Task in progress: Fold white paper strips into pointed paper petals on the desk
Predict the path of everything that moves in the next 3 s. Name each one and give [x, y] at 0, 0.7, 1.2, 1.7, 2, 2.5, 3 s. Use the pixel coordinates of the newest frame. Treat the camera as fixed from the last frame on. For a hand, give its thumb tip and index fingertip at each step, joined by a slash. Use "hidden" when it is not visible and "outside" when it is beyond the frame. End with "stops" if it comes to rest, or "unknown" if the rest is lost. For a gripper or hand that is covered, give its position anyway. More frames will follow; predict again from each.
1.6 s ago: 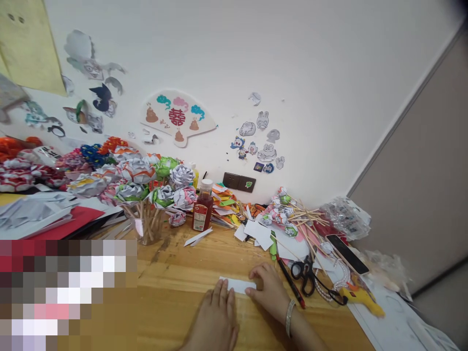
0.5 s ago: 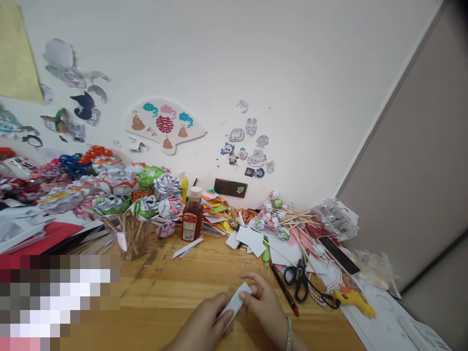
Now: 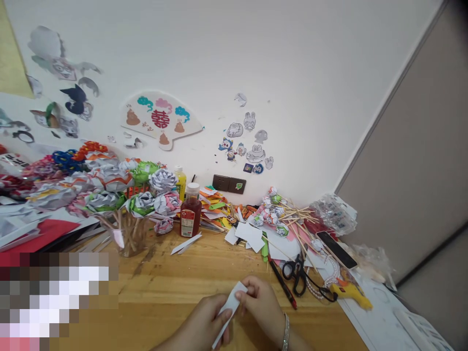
left hand: [241, 306]/[236, 318] [240, 313]/[235, 328] [240, 303]/[232, 325] [239, 306]/[233, 331] [240, 305]/[236, 331] [240, 303]/[232, 329] [240, 318]/[236, 328]
right hand: [233, 292]/[238, 295] [233, 297]/[238, 301] [232, 296]/[237, 300] [229, 309]/[233, 304] [232, 308]/[232, 304] [241, 298]/[232, 304] [231, 313]/[229, 300]

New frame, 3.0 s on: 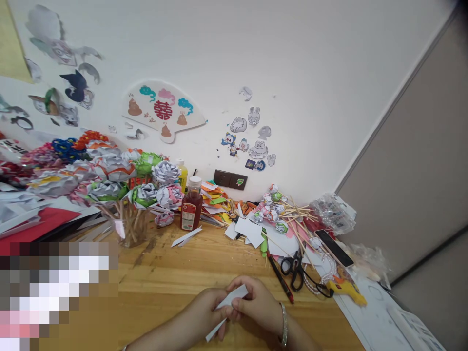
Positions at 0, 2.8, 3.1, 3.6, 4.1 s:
white paper strip: [228, 307] [237, 276] [238, 276] [238, 276] [242, 273]
right hand: [230, 305]/[228, 292] [245, 277]/[244, 272] stops

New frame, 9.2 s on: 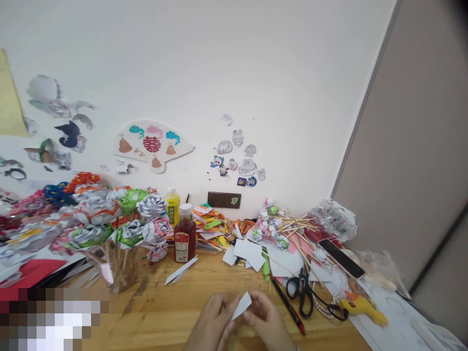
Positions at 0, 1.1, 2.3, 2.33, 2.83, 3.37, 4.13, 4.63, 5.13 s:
white paper strip: [241, 307] [235, 315] [235, 312] [235, 312] [236, 312] [236, 314] [234, 315] [237, 311] [241, 309]
left hand: [233, 322]/[243, 297] [234, 339]/[236, 348] [233, 332]/[235, 334] [232, 331]/[235, 333] [230, 331]/[234, 332] [230, 330]/[235, 329] [218, 310]/[234, 299] [218, 316]/[230, 309] [218, 321]/[234, 312]

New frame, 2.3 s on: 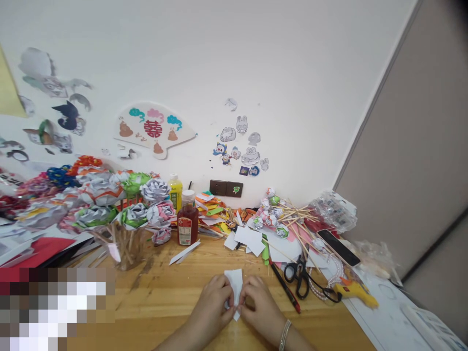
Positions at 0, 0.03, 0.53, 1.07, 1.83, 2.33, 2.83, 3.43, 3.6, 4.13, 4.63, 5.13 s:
white paper strip: [235, 291] [235, 291] [236, 291] [236, 292] [233, 293] [236, 290] [240, 288] [241, 283] [239, 286] [238, 291] stops
left hand: [232, 307]/[234, 309] [232, 307]/[234, 309] [230, 307]/[234, 308] [230, 306]/[234, 306] [218, 288]/[234, 279] [219, 293]/[230, 288] [219, 298]/[234, 290] [221, 297]/[238, 282] [225, 292]/[236, 290] [237, 304]/[235, 313] [237, 313]/[239, 320] [236, 302]/[232, 304]
right hand: [241, 308]/[239, 307] [242, 308]/[239, 307] [244, 326]/[242, 333] [249, 307]/[253, 317] [237, 327]/[240, 333] [259, 307]/[259, 312] [256, 295]/[251, 288] [249, 289]/[248, 297] [249, 290]/[244, 295] [246, 310]/[240, 310] [245, 313]/[241, 315] [242, 305]/[241, 304]

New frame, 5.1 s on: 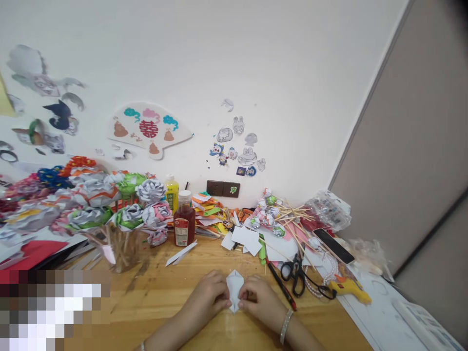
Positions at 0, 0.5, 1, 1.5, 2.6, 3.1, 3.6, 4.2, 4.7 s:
left hand: [233, 302]/[229, 304] [234, 311]/[232, 314] [235, 304]/[233, 307] [233, 304]/[231, 307] [230, 306]/[230, 300] [219, 289]/[234, 283] unknown
right hand: [239, 304]/[238, 303] [238, 311]/[238, 311] [238, 308]/[238, 306] [236, 307]/[239, 303] [244, 321]/[243, 327] [244, 321]/[246, 325] [247, 300]/[249, 301] stops

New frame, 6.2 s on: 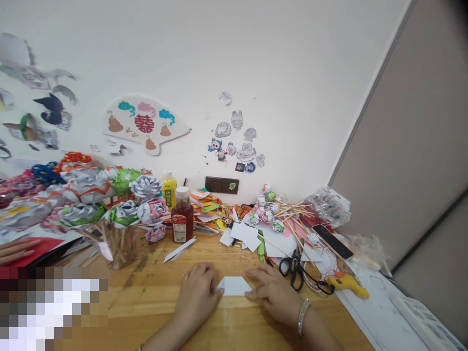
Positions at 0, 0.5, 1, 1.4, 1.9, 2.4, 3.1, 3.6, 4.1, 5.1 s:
white paper strip: [234, 287] [232, 291] [226, 318] [232, 294] [232, 288] [230, 285] [232, 284] [229, 285] [229, 284] [232, 287]
left hand: [216, 289]/[213, 291] [212, 282]/[212, 275] [224, 299]/[221, 271] [225, 311]/[221, 301] [218, 290]/[218, 298] [217, 280]/[219, 286] [216, 278]/[217, 280] [220, 285]/[222, 284] [219, 283]/[217, 288] [219, 283]/[219, 283]
right hand: [252, 293]/[243, 297] [244, 319]/[235, 315] [239, 300]/[224, 296] [242, 299]/[243, 294] [242, 291]/[242, 293] [244, 286]/[242, 290] [236, 291]/[232, 291] [240, 296]/[232, 294] [237, 288]/[239, 292] [241, 283]/[244, 284]

